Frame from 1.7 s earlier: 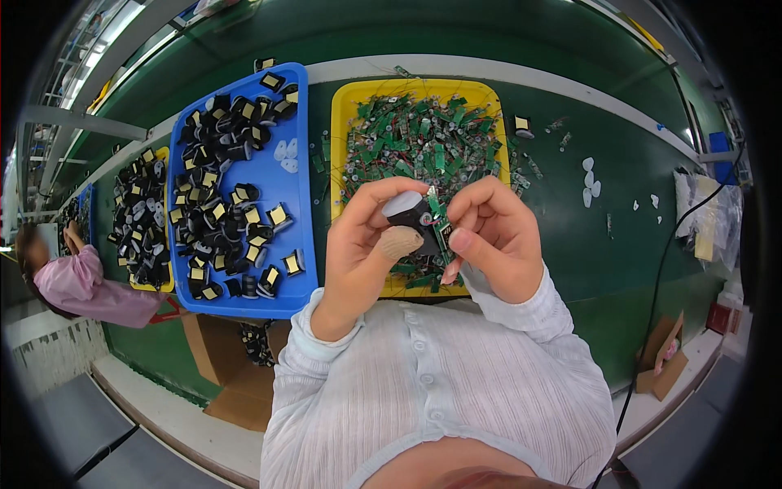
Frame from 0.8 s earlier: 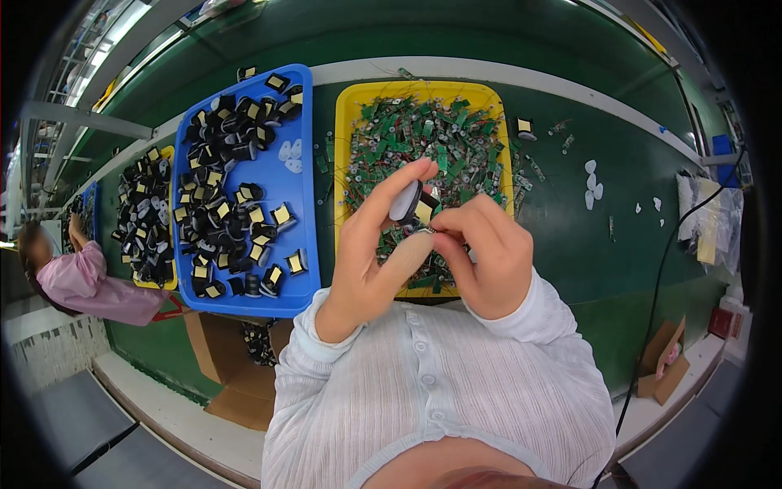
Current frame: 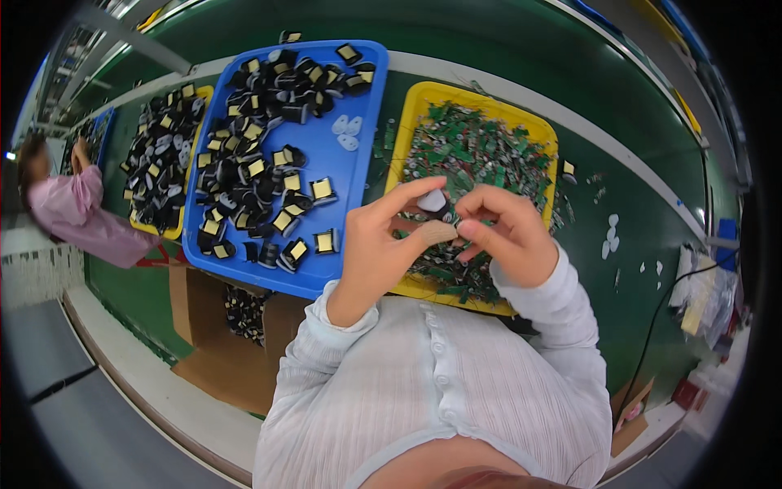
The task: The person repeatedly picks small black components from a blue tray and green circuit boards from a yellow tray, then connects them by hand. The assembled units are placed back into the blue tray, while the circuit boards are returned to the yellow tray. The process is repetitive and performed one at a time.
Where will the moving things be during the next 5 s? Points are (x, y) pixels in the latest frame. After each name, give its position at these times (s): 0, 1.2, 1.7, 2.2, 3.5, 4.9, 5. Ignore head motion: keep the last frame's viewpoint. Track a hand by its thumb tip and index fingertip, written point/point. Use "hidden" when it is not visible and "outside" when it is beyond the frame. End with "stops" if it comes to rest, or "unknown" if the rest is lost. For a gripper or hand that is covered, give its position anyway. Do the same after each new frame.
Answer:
black component with grey cap: (433, 204) (281, 36) stops
black component with grey cap: hidden (304, 168) (357, 184) (503, 197) (514, 210) (510, 224) (492, 229)
green circuit board with wires: hidden hidden hidden (543, 222) (524, 234) (514, 256) (517, 267)
left hand: (445, 224)/(435, 177) (312, 161)/(311, 162) (350, 191)/(358, 183) (497, 222)/(495, 198) (508, 242)/(508, 214) (505, 257)/(508, 208) (497, 258)/(501, 202)
right hand: (464, 224)/(459, 216) (468, 174)/(464, 161) (467, 154)/(455, 146) (538, 233)/(543, 206) (530, 265)/(540, 249) (521, 263)/(523, 249) (525, 273)/(529, 260)

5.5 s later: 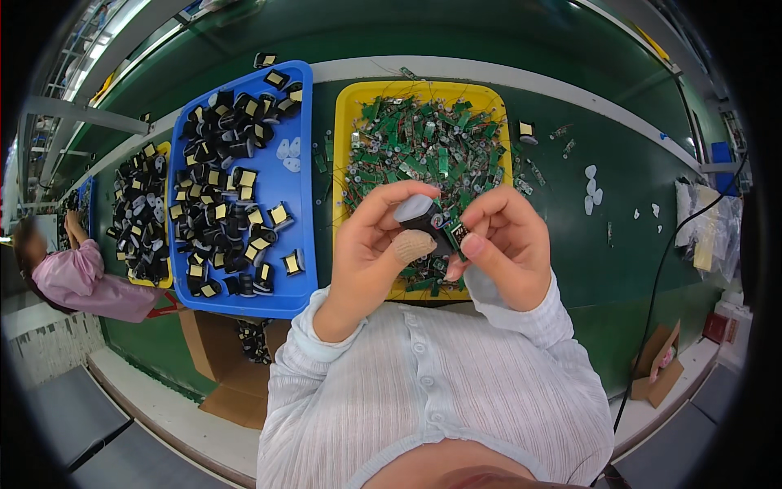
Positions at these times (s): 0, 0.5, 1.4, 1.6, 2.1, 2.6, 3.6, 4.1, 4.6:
black component with grey cap: (422, 219) (430, 224) (453, 227) (447, 245) (265, 218) (414, 45) (248, 63) stops
green circuit board with wires: (456, 235) (455, 241) (449, 250) (450, 261) (409, 213) hidden hidden hidden hidden
black component with grey cap: hidden hidden hidden hidden hidden (240, 169) (343, 232) (394, 231) (448, 221)
green circuit board with wires: hidden hidden hidden hidden hidden hidden (431, 161) (428, 244) (464, 244)
left hand: (429, 247)/(425, 190) (439, 249)/(434, 196) (450, 263)/(449, 185) (442, 270)/(448, 197) (406, 219)/(390, 169) (248, 187)/(236, 176) (360, 259)/(337, 238) (396, 265)/(383, 238) (442, 264)/(436, 218)
right hand: (463, 242)/(464, 223) (461, 251)/(463, 236) (454, 258)/(462, 247) (454, 269)/(461, 258) (422, 219)/(417, 206) (441, 54)/(442, 47) (421, 152)/(418, 149) (433, 254)/(429, 235) (470, 254)/(462, 253)

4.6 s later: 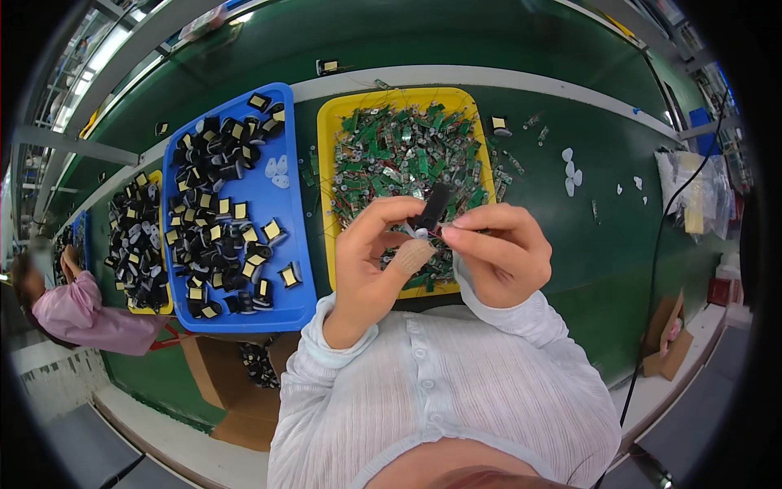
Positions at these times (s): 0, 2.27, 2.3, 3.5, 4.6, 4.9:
black component with grey cap: (431, 209) (448, 201) (450, 200) (448, 249) (414, 230) (330, 287)
green circuit board with wires: (448, 227) (443, 233) (445, 230) (465, 241) (436, 238) (429, 234)
left hand: (431, 249)/(420, 207) (429, 227)/(428, 207) (430, 228)/(426, 207) (422, 236)/(430, 211) (420, 238)/(423, 185) (413, 240)/(407, 198)
right hand: (457, 238)/(447, 233) (444, 244)/(444, 222) (444, 242)/(443, 221) (474, 245)/(469, 226) (439, 245)/(444, 238) (433, 243)/(433, 235)

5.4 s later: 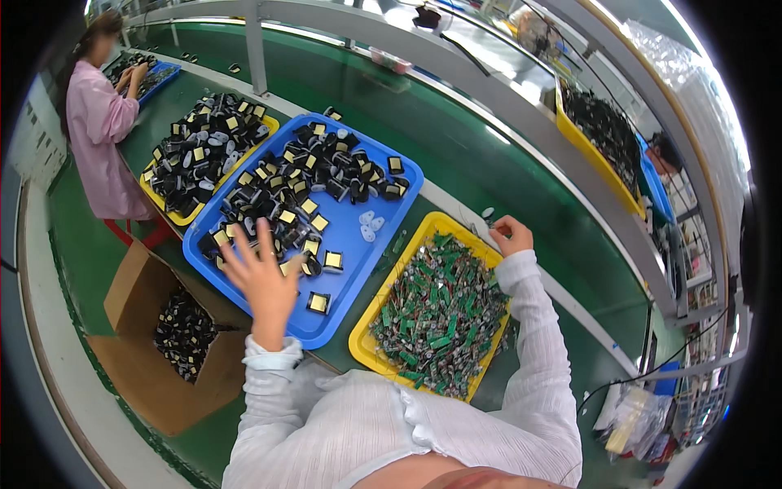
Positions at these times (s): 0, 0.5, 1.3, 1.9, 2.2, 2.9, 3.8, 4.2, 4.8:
black component with grey cap: (491, 218) (431, 175) (431, 175) (431, 175) (431, 175) (431, 175) (431, 175) (431, 175) hidden
black component with grey cap: hidden hidden hidden (269, 250) (263, 246) hidden (373, 251) (476, 310) (486, 334)
green circuit board with wires: hidden hidden hidden hidden hidden hidden (493, 296) (499, 335) (496, 356)
left hand: (299, 256)/(263, 221) (310, 263)/(293, 240) (304, 263)/(297, 245) (280, 250)/(260, 228) (259, 247)/(251, 233) (309, 270)/(301, 256) (381, 270)/(360, 230) (464, 318)/(472, 309) (477, 368)/(480, 330)
right hand: (492, 232)/(497, 228) (495, 240)/(501, 226) (469, 295)/(471, 281) (470, 295)/(471, 282) (476, 291)/(479, 278) (438, 269)/(448, 252) (500, 296)/(502, 277) (496, 341)/(505, 333) (492, 365)/(505, 364)

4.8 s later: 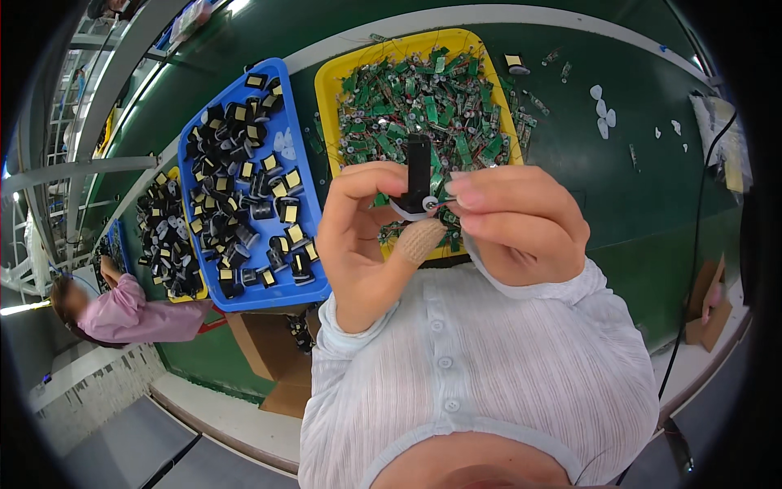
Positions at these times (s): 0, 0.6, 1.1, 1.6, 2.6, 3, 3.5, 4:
black component with grey cap: (417, 177) (412, 180) (414, 177) (422, 180) (426, 184) (410, 215) (406, 213) (421, 215)
green circuit board with wires: (450, 203) (442, 205) (428, 223) (437, 219) (435, 218) (434, 243) (441, 235) (449, 230)
left hand: (445, 232)/(398, 181) (450, 237)/(398, 182) (408, 224)/(388, 189) (405, 227)/(401, 192) (409, 226)/(409, 197) (411, 243)/(382, 170) (407, 242)/(389, 166) (435, 248)/(403, 175)
right hand: (462, 214)/(467, 213) (450, 229)/(460, 220) (435, 239)/(449, 239) (426, 228)/(430, 210) (443, 226)/(435, 208) (450, 250)/(442, 234) (449, 244)/(443, 211) (454, 244)/(450, 220)

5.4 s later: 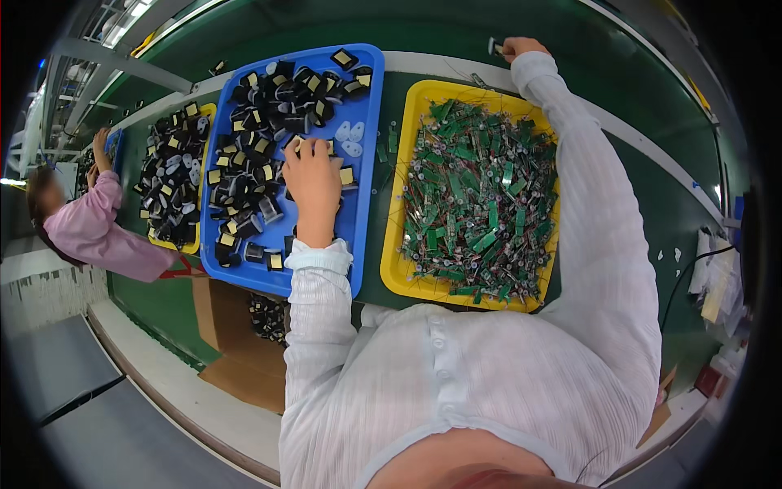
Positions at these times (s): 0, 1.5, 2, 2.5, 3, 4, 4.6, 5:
black component with grey cap: (499, 48) (517, 79) stops
black component with grey cap: hidden (501, 222) (502, 233) (505, 240) (510, 256) (489, 269) (490, 286) (491, 285)
green circuit board with wires: hidden (524, 233) (510, 264) (521, 277) (507, 291) (511, 293) stops
left hand: (332, 158)/(322, 145) (489, 249)/(490, 213) (481, 257)/(490, 230) (490, 273)/(498, 242) (483, 281)/(490, 256) (485, 297)/(473, 264) (476, 282)/(493, 249) (481, 281)/(495, 251)
right hand: (508, 57)/(507, 52) (524, 245)/(536, 222) (506, 269)/(516, 264) (507, 271)/(528, 270) (502, 296)/(517, 274) (517, 302)/(519, 286) (525, 293)/(520, 279) (520, 301)/(518, 286)

